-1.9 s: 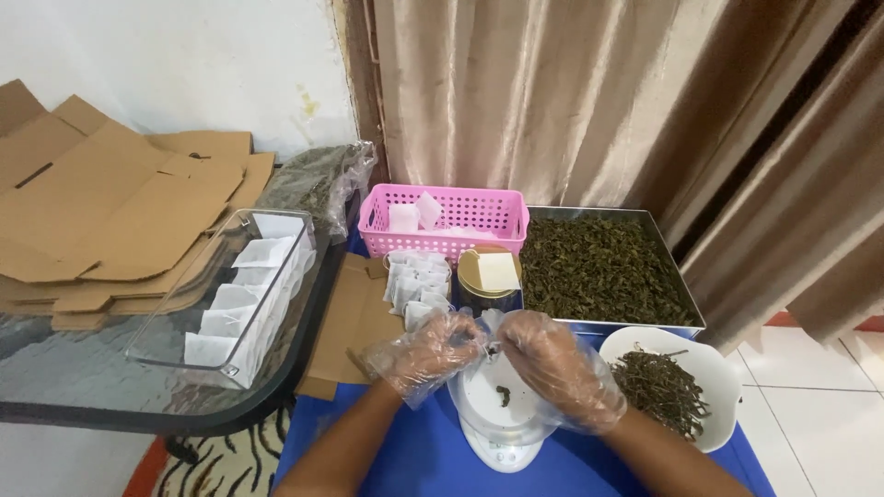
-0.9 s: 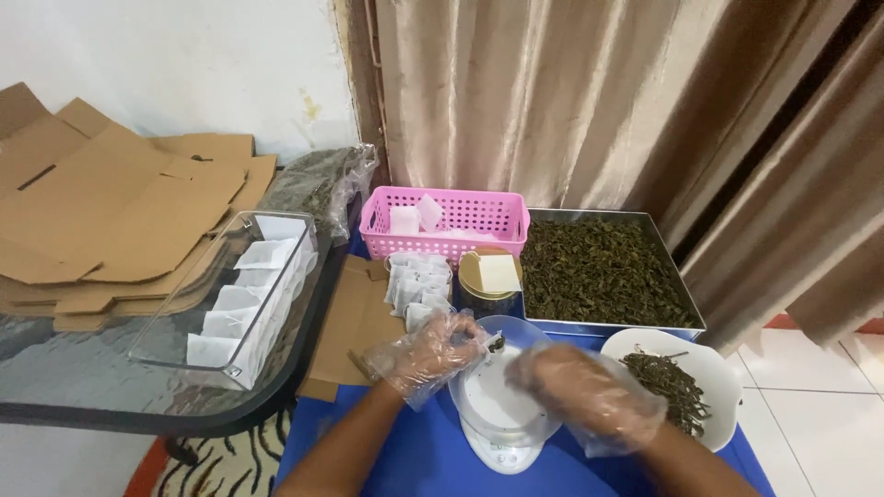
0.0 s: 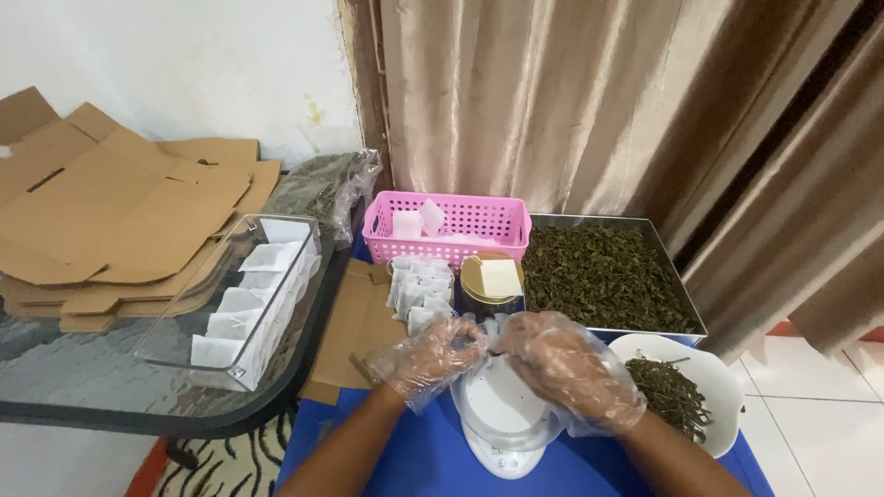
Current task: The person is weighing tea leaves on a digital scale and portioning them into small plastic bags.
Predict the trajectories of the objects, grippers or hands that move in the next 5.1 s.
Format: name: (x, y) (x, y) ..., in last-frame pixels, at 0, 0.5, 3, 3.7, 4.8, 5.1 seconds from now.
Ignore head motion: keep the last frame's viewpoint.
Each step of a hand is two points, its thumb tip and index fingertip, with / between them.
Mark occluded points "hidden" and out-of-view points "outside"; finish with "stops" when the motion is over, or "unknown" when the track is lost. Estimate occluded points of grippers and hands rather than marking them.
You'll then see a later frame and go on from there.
right hand: (542, 355)/(517, 331) (504, 353)/(497, 341) (545, 350)/(524, 352) (536, 419)/(505, 363) (566, 277)/(568, 275) (582, 270)/(581, 265)

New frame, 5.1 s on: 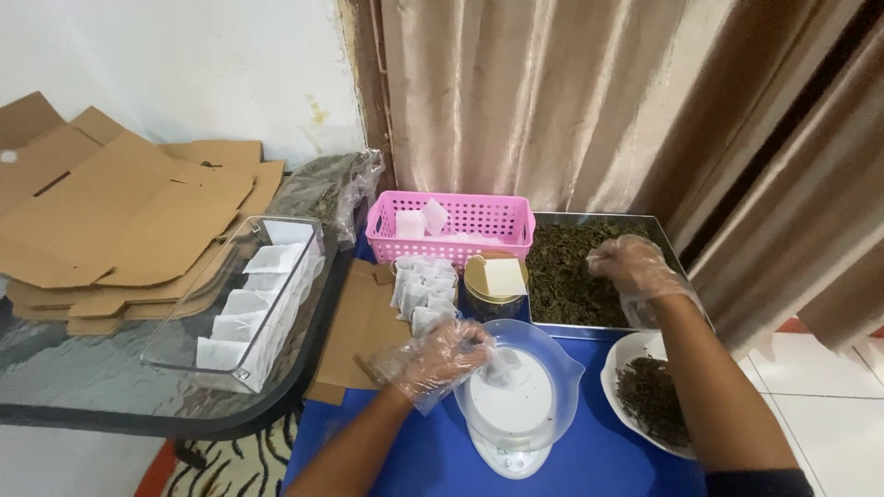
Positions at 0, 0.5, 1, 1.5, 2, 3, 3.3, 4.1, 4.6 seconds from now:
pinch of dried tea leaves: hidden hidden hidden hidden hidden hidden (617, 264) (508, 395) (508, 395)
right hand: (588, 270)/(587, 266) (572, 296)/(567, 289) (597, 282)/(598, 278) (516, 335)/(503, 321) (570, 377)/(537, 341) (597, 297)/(599, 288) (614, 273)/(615, 271) (552, 384)/(533, 355) (573, 367)/(544, 378)

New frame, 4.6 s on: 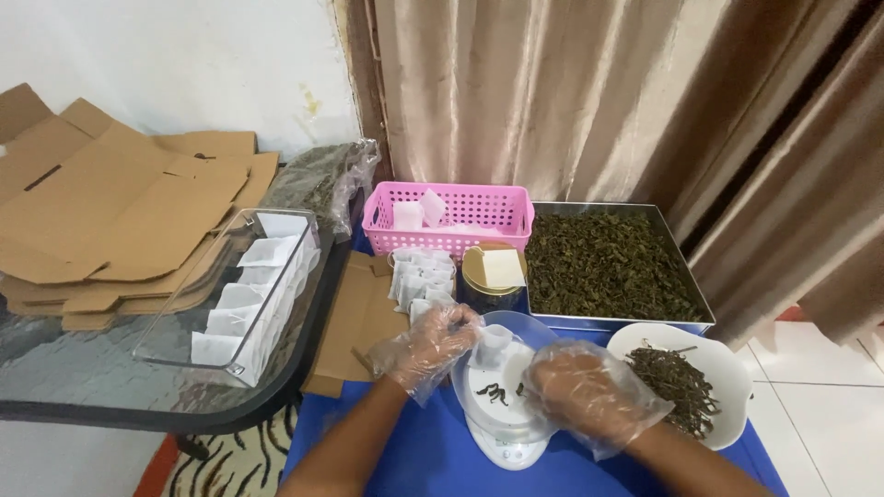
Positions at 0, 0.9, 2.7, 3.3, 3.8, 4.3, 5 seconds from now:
pinch of dried tea leaves: (495, 393) (495, 393) (504, 367) (497, 340) (497, 339) hidden hidden
right hand: (570, 361)/(540, 372) (600, 382)/(549, 360) (574, 395)/(517, 357) (511, 339)/(504, 330) (511, 343)/(500, 335) (505, 376)/(514, 402) (597, 331)/(601, 344)

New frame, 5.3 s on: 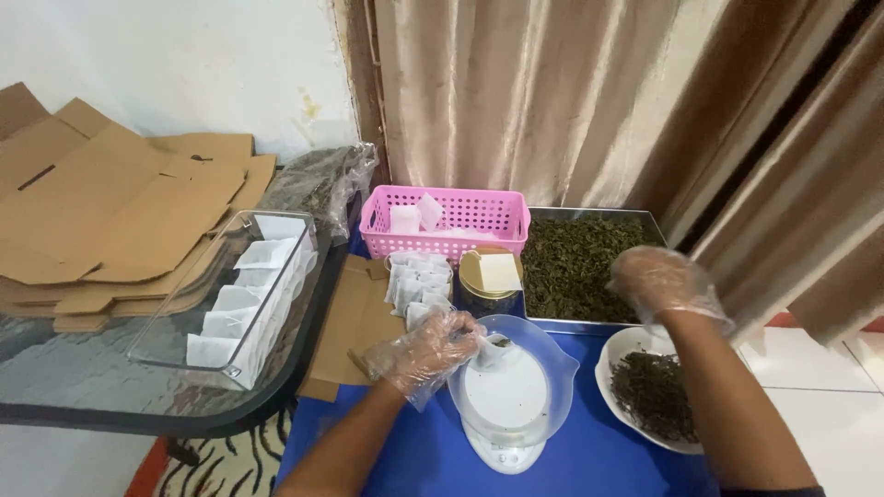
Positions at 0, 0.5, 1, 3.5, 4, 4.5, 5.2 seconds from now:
small white tea bag: (493, 351) (493, 350) (490, 345) (485, 331) (488, 336) stops
pinch of dried tea leaves: hidden hidden (539, 328) hidden (504, 359) (504, 365) (495, 376)
right hand: (615, 282)/(627, 296) (579, 287)/(584, 286) (533, 337)/(527, 340) (516, 320)/(495, 336) (529, 397)/(535, 400) (573, 359)/(575, 370) (505, 365)/(505, 387)

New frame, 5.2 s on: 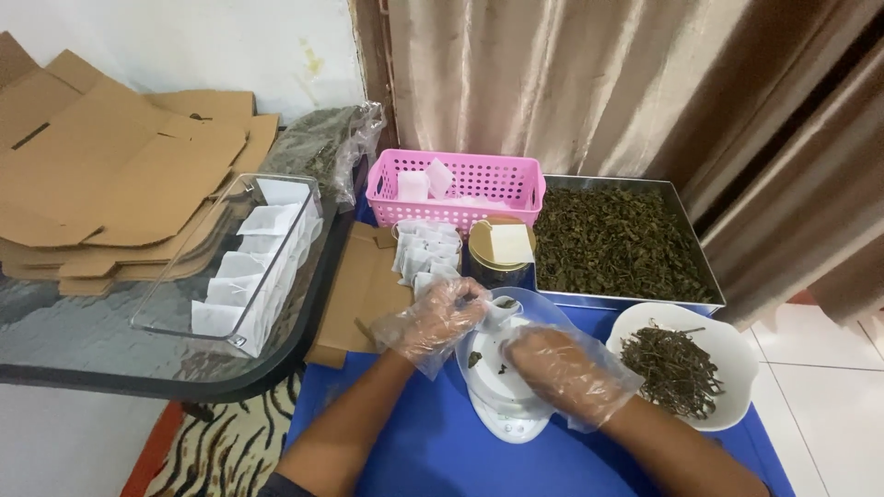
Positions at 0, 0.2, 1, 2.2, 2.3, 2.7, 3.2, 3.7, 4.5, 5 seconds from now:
pinch of dried tea leaves: (507, 352) (516, 333) (509, 310) hidden hidden hidden hidden hidden hidden hidden
left hand: (481, 303)/(489, 302) (487, 306)/(488, 299) (489, 313)/(490, 307) (490, 315)/(494, 308) (490, 316)/(493, 310) (493, 321)/(494, 315) (491, 315)/(493, 309) (486, 305)/(492, 300) stops
right hand: (517, 341)/(517, 362) (548, 331)/(539, 337) (541, 323)/(541, 323) (511, 314)/(502, 308) (510, 309)/(503, 303) (510, 317)/(500, 310) (517, 304)/(506, 300) (511, 316)/(506, 311) (518, 314)/(509, 307) (513, 311)/(499, 301)

